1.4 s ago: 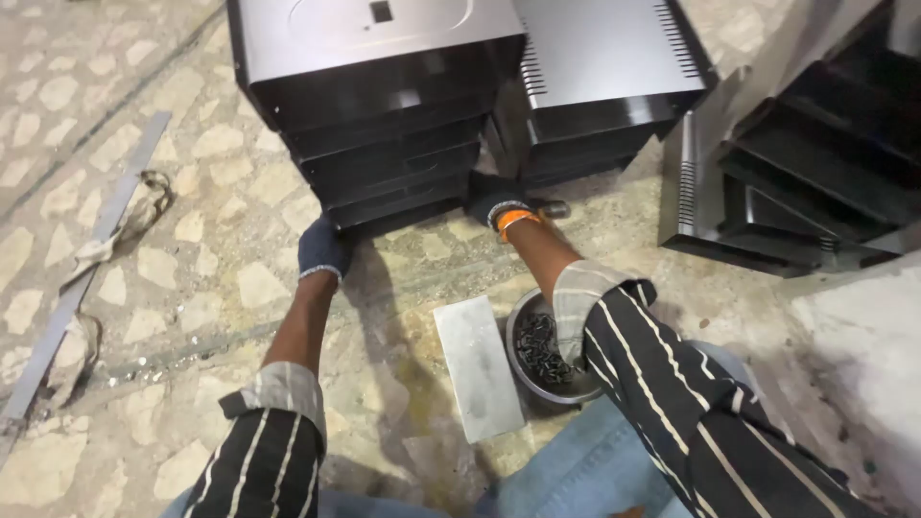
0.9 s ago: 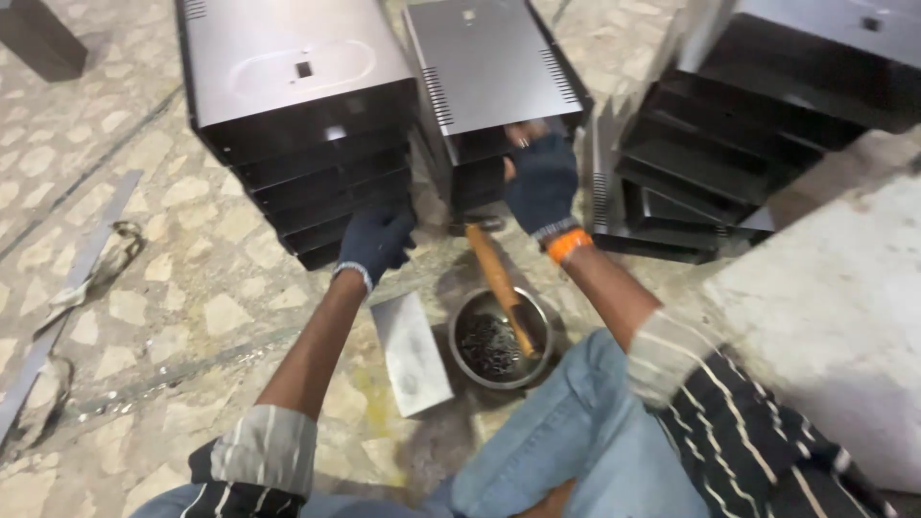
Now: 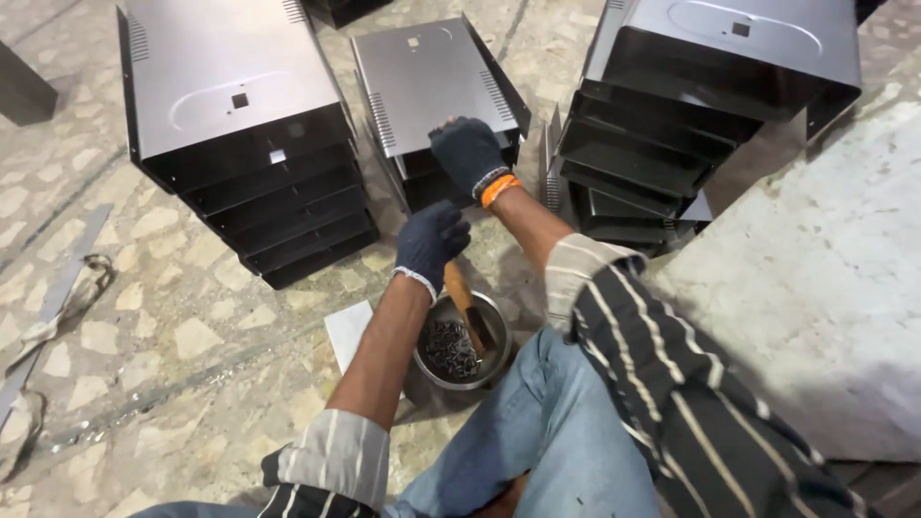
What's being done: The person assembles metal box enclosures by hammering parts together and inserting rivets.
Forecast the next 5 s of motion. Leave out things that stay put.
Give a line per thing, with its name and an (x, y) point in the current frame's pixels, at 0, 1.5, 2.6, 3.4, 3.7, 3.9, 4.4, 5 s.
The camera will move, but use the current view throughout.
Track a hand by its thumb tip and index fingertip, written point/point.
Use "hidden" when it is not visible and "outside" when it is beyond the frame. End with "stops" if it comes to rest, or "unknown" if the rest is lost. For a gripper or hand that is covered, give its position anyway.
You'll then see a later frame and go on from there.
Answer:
vented sheet metal cover: (432, 86) (530, 222) (193, 343) (199, 356) (208, 361) (211, 367) (217, 362) (220, 361)
small metal rivet: hidden hidden hidden hidden (398, 353) (395, 356) (388, 366) (379, 377)
left hand: (454, 205)/(447, 216) (435, 257)/(380, 215) (295, 368)/(322, 324) (300, 368)/(330, 326) (300, 373)/(330, 329) (306, 372)/(336, 330) (308, 368)/(341, 326) (311, 369)/(343, 325)
right hand: (446, 141)/(445, 137) (566, 238)/(506, 193) (459, 318)/(456, 307) (432, 308)/(442, 304) (408, 355)/(407, 346) (392, 373)/(389, 366) (395, 365)/(383, 364) (381, 375)/(387, 365)

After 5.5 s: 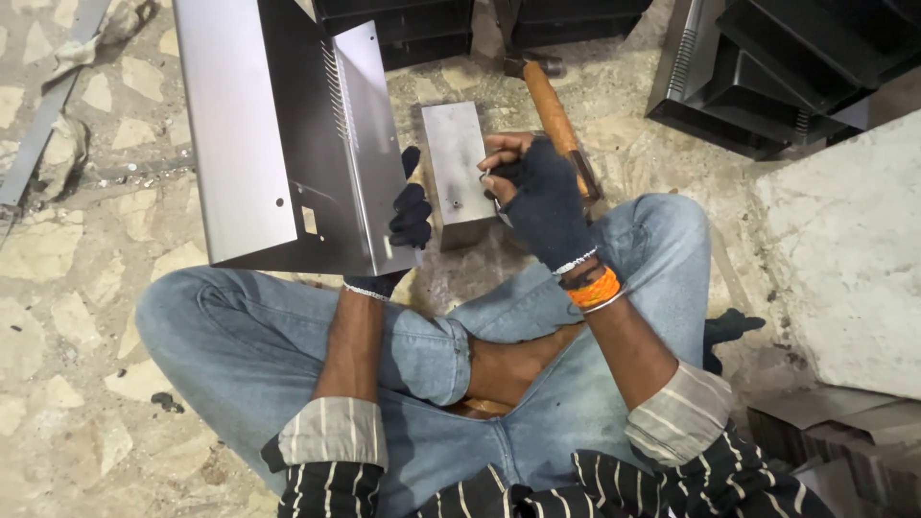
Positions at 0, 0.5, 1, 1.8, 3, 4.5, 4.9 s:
vented sheet metal cover: (295, 144) (292, 146) (293, 138) (443, 95) (456, 100) stops
left hand: (368, 182)/(412, 150) (369, 182)/(413, 153) (368, 184)/(411, 153) (350, 172)/(361, 155) (391, 163)/(386, 135) (388, 163)/(389, 143) (387, 168)/(388, 149)
right hand: (486, 184)/(488, 146) (474, 162)/(460, 123) (469, 167)/(458, 117) (590, 173)/(591, 115) (531, 179)/(556, 133) (556, 154)/(565, 135) (558, 116)/(567, 109)

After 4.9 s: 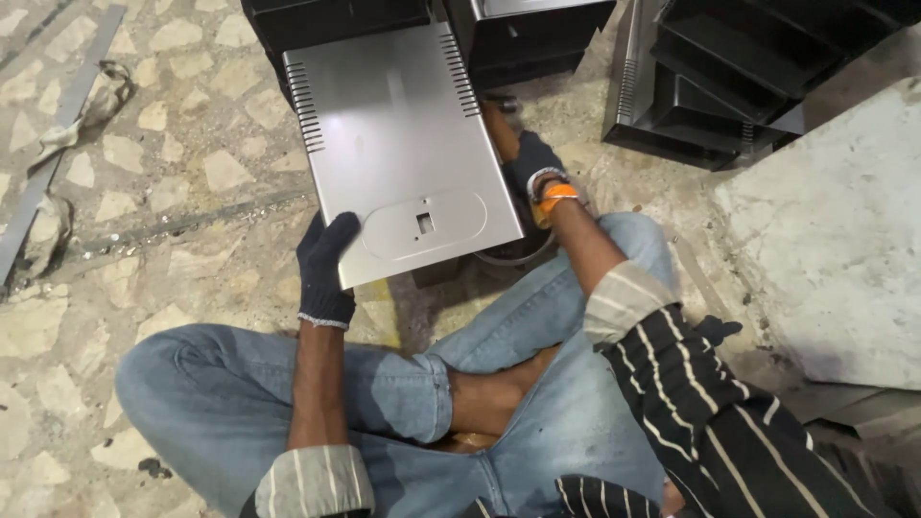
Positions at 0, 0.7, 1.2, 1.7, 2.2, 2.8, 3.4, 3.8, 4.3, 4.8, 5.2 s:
vented sheet metal cover: (403, 151) (399, 150) (400, 149) (401, 154) (402, 156) (402, 153) (407, 157) (406, 161) (407, 161) (411, 163) (503, 152)
wooden-handled hammer: (511, 151) (531, 241) (687, 164) (640, 170) (493, 287) (575, 179) (545, 195) (545, 182) (524, 171) stops
left hand: (346, 220)/(347, 201) (353, 214)/(350, 196) (352, 218)/(349, 197) (355, 221)/(351, 197) (352, 221)/(348, 199) (356, 222)/(352, 200) (360, 226)/(356, 204) (358, 230)/(354, 208) (356, 230)/(357, 217) (357, 235)/(359, 213) (403, 254)/(384, 166)
right hand: (517, 150)/(524, 143) (492, 267)/(525, 244) (478, 292)/(495, 267) (538, 203)/(554, 211) (465, 307)/(495, 281) (521, 239)/(570, 198) (485, 258)/(504, 246) (515, 187)/(544, 180) (528, 195)/(536, 178) (490, 221)/(505, 195) (566, 258)/(551, 238)

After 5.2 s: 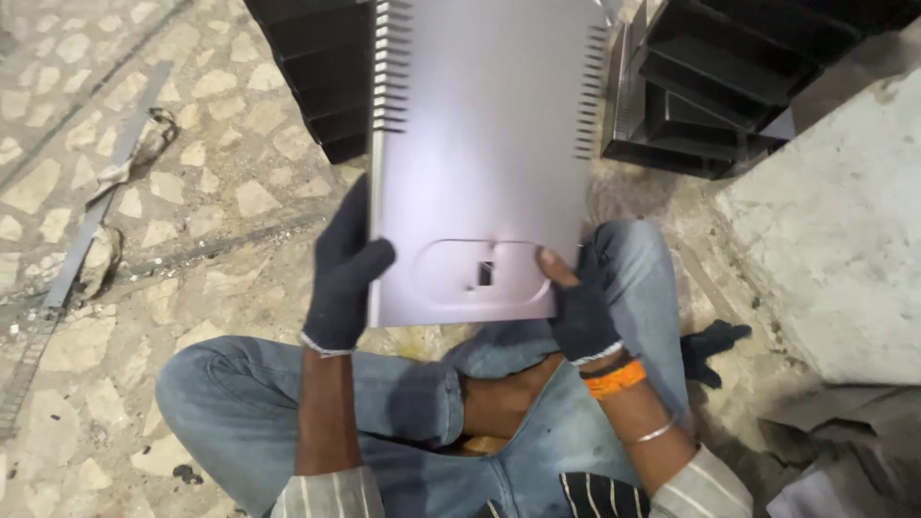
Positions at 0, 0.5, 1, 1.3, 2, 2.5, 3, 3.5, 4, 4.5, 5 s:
vented sheet metal cover: (482, 158) (326, 105) (155, 207) (196, 211) (211, 244) (215, 246) (222, 230) stops
left hand: (387, 250)/(371, 173) (295, 210)/(317, 185) (201, 272)/(223, 259) (112, 263)/(148, 264) (153, 295)/(160, 299) (119, 277)/(142, 278) (367, 226)/(363, 176) (450, 264)/(406, 201) (448, 263)/(395, 191) (444, 254)/(394, 194) (436, 249)/(386, 195)
right hand: (544, 253)/(532, 236) (421, 203)/(461, 54) (120, 226)/(139, 202) (125, 263)/(142, 260) (280, 271)/(287, 240) (280, 277)/(284, 255) (483, 195)/(479, 191) (487, 221)/(486, 218) (486, 215)/(485, 216) (444, 210)/(444, 206) (422, 233)/(410, 205)

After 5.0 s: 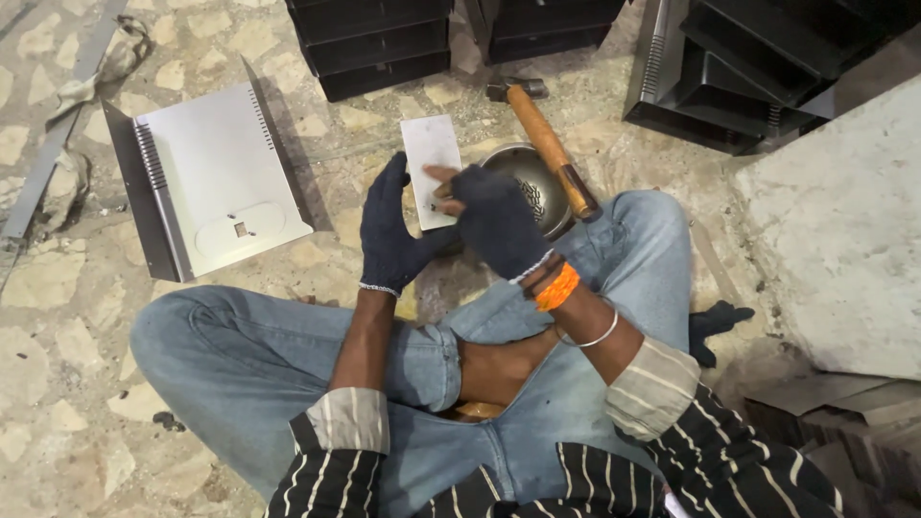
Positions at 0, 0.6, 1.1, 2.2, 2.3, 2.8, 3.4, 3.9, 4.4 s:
vented sheet metal cover: outside outside outside outside (560, 1) outside (576, 114) (486, 118) (460, 125)
left hand: (451, 223)/(401, 158) (424, 211)/(397, 161) (408, 166)/(395, 139) (463, 23)/(491, 30) (467, 33)/(491, 47) (509, 34)/(533, 59) (444, 143)/(450, 135) (365, 132)/(377, 154) (389, 193)/(389, 167)
right hand: (440, 205)/(428, 173) (455, 177)/(448, 165) (496, 141)/(497, 128) (484, 75)/(483, 59) (494, 67)/(491, 57) (664, 132)/(733, 41) (690, 228)/(661, 173) (609, 148)/(576, 150) (537, 206)/(549, 155)

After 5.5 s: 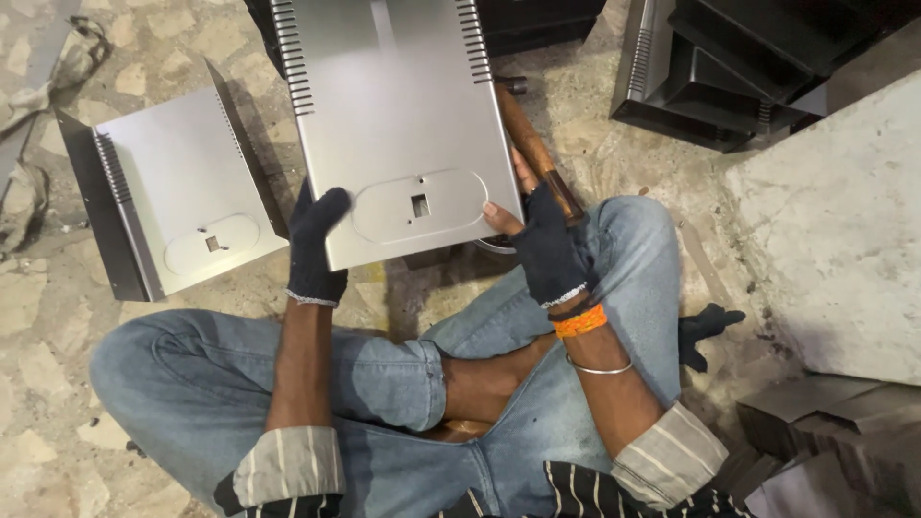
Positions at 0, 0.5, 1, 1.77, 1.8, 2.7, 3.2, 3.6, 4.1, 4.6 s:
wooden-handled hammer: (535, 148) (535, 148) (535, 148) (535, 148) (535, 148) (535, 146) (568, 207) (518, 250) (504, 282) (621, 166)
right hand: (484, 208)/(507, 152) (487, 204)/(510, 150) (488, 202)/(511, 149) (489, 206)/(516, 152) (489, 207)/(516, 153) (535, 153)/(545, 142) (531, 215)/(557, 202) (492, 271)/(529, 232) (478, 297)/(506, 255) (572, 223)/(597, 178)

